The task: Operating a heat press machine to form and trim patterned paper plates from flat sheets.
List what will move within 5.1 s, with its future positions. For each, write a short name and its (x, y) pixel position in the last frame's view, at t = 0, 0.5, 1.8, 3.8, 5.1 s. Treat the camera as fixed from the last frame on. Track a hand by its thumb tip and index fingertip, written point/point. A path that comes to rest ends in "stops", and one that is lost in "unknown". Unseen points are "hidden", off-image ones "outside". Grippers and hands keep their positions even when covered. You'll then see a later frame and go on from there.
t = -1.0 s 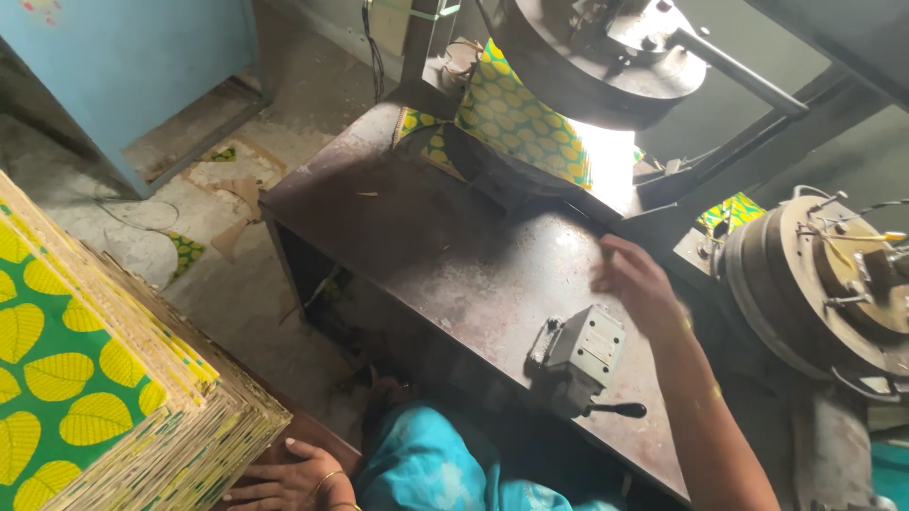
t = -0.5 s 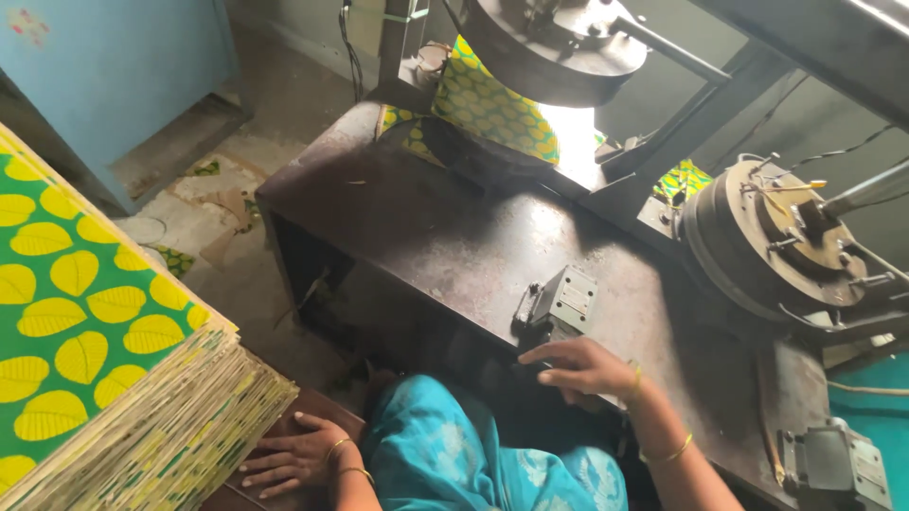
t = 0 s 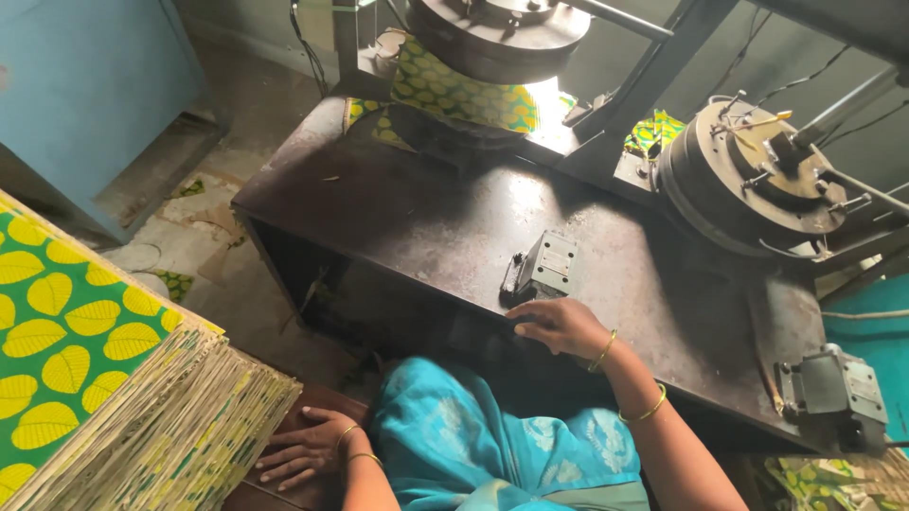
black-handled valve lever: (537, 324) (536, 323) (536, 324) (520, 337) (520, 337)
black-handled valve lever: hidden hidden hidden outside (867, 411)
left hand: (304, 407)/(257, 446) (303, 407)/(256, 447) (299, 408)/(256, 447) (364, 434)/(361, 408) (414, 445)/(409, 422)
right hand: (519, 334)/(508, 318) (520, 332)/(510, 316) (524, 323)/(511, 318) (864, 383)/(905, 387) (837, 397)/(840, 407)

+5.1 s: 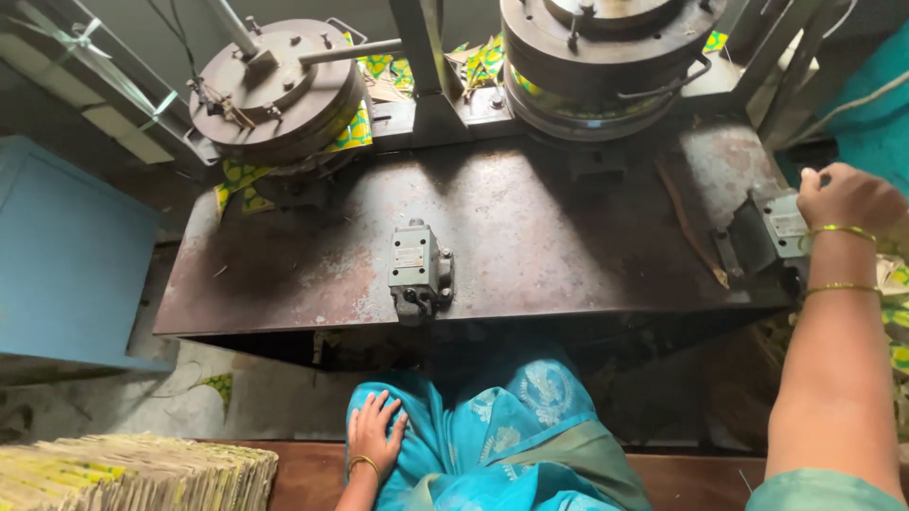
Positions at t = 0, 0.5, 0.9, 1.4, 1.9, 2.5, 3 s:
black-handled valve lever: (827, 185) (837, 191) (830, 188) (873, 219) (863, 256) stops
green and yellow leaf-patterned paper plate: (575, 105) (575, 105) (575, 105) (575, 105) (576, 69) (574, 84) (517, 257)
left hand: (404, 417)/(397, 400) (403, 417)/(396, 399) (404, 417)/(396, 399) (407, 409)/(399, 392) (404, 405)/(395, 387) (405, 407)/(397, 388) (407, 398)/(402, 380)
right hand: (813, 179)/(823, 188) (818, 183)/(835, 190) (811, 176)/(829, 180) (864, 192)/(873, 199) (567, 144)/(586, 96) (559, 150)/(563, 144) (550, 357)/(547, 315)

